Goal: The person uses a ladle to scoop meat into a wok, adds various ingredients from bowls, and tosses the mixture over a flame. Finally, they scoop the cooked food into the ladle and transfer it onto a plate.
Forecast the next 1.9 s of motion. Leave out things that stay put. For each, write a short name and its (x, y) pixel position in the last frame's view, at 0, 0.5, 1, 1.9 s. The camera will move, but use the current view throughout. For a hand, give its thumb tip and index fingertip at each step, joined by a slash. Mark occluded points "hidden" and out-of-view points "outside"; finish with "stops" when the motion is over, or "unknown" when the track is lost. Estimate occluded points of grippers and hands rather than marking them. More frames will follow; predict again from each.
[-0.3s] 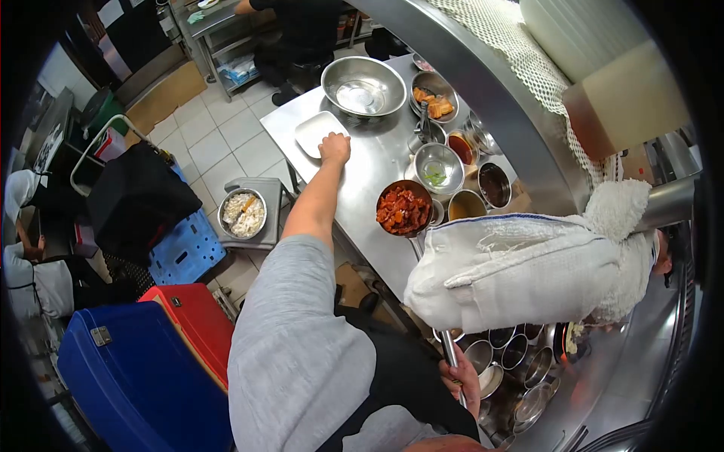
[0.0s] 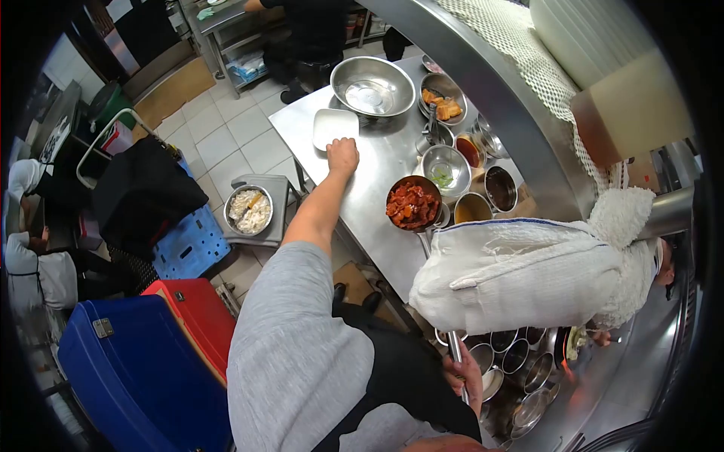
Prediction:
long-handled metal ladle: (425, 242) (426, 230) (386, 170) (360, 154)
portion of red cooked meat: (413, 206) (406, 193) (362, 121) (329, 136)
left hand: (354, 149)/(351, 147) (350, 203)/(346, 202) (323, 301)/(324, 289) (292, 319)/(289, 312)
right hand: (456, 365)/(453, 334) (462, 347)/(457, 319) (406, 255)/(406, 230) (380, 229)/(386, 202)

